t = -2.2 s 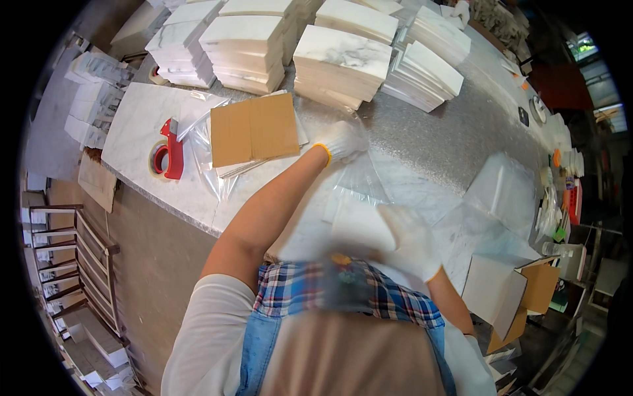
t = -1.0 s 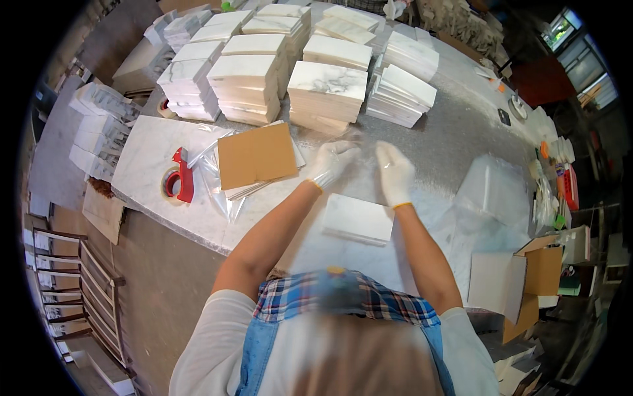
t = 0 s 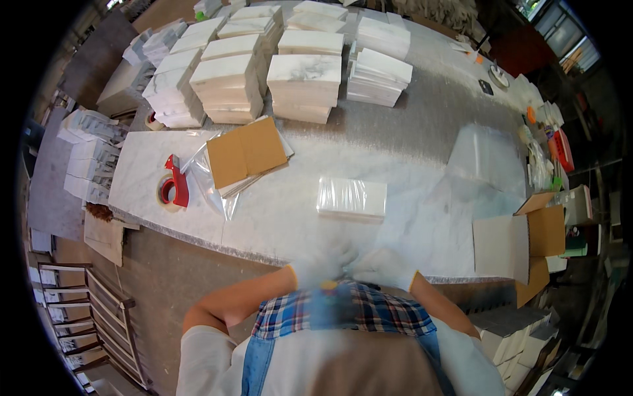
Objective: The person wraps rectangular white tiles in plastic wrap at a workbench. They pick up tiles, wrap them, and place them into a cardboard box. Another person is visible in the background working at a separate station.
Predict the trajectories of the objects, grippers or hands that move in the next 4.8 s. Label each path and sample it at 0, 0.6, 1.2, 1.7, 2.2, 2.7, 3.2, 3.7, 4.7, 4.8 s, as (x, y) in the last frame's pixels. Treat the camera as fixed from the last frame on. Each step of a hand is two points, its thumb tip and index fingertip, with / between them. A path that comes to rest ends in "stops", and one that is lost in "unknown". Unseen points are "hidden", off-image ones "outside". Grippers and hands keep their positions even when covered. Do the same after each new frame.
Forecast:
small bunch of white tiles: (383, 67) (376, 67) (378, 67) (350, 189) (347, 194) (353, 196) stops
small bunch of grey-veined white tiles: hidden hidden hidden (378, 72) (378, 72) (378, 72) (378, 72) (378, 72) (377, 72) (376, 95)
clear plastic wrap sheet: (351, 220) (348, 228) (357, 228) (353, 234) (353, 230) (351, 230) (353, 174) (352, 179) stops
left hand: (338, 277)/(346, 264) (342, 271)/(357, 261) (354, 278)/(366, 262) (341, 275)/(357, 263) (344, 274)/(357, 261) (344, 280)/(351, 271) (339, 130)/(337, 133) (333, 154)/(331, 158) stops
right hand: (358, 278)/(354, 273) (385, 83)/(388, 56) (386, 82)/(389, 55) (366, 212)/(362, 168) (358, 216)/(358, 178) (378, 255)/(371, 250) (383, 170)/(379, 168) (383, 169)/(381, 172) (383, 94)/(392, 64) (382, 119)/(391, 83)

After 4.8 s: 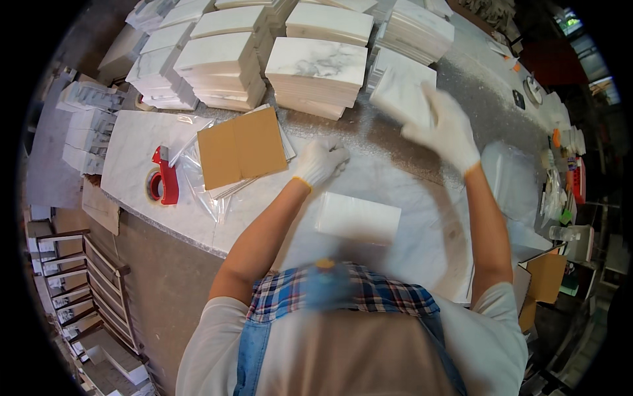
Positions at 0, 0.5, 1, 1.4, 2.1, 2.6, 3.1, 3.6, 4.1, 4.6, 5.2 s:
stack of white tiles: (357, 230) (357, 230) (357, 230) (357, 230) (359, 223) (363, 220) (361, 223) (354, 211) (351, 223) (348, 240) (341, 231)
small bunch of grey-veined white tiles: (404, 99) (350, 215) (357, 216) (357, 216) (362, 209) (366, 204) (364, 209) (356, 201) (354, 205) (355, 220) hidden
clear plastic wrap sheet: (360, 188) (353, 176) (364, 171) (363, 209) (372, 222) (371, 221) (368, 228) (357, 215) (355, 227) (352, 243) (347, 240)
left hand: (345, 154)/(343, 159) (347, 151)/(344, 158) (347, 141)/(346, 145) (340, 189)/(342, 187) (357, 238)/(361, 201) (346, 230)/(358, 200) (350, 245)/(369, 206) (350, 208)/(342, 194) (336, 254)/(321, 201) (335, 275)/(325, 208) (317, 265)/(328, 204)
right hand: (406, 132)/(423, 87) (356, 244)/(365, 196) (386, 178)/(394, 162) (396, 215)/(389, 205) (384, 256)/(381, 248) (390, 251)/(388, 244) (405, 242)/(412, 224) (380, 219)/(382, 200) (364, 260)/(397, 212) (348, 277)/(394, 228) (355, 273)/(383, 225)

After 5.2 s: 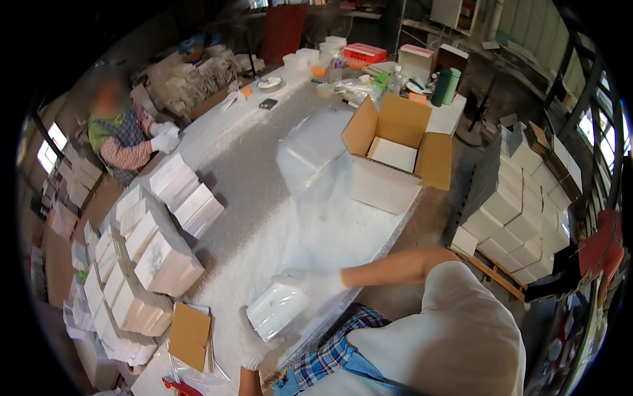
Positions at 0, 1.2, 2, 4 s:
stack of white tiles: (277, 309) (286, 308) (288, 311) (296, 308)
clear plastic wrap sheet: (277, 309) (287, 308) (288, 310) (297, 307)
open cardboard box: (395, 156) (395, 155) (375, 165) (380, 164)
left hand: (287, 338)/(248, 308) (293, 337)/(254, 313) (296, 338)/(257, 315) (300, 344)/(257, 300)
right hand: (308, 315)/(274, 278) (366, 186)/(371, 177) (336, 179)/(339, 189) (343, 309)/(297, 269)

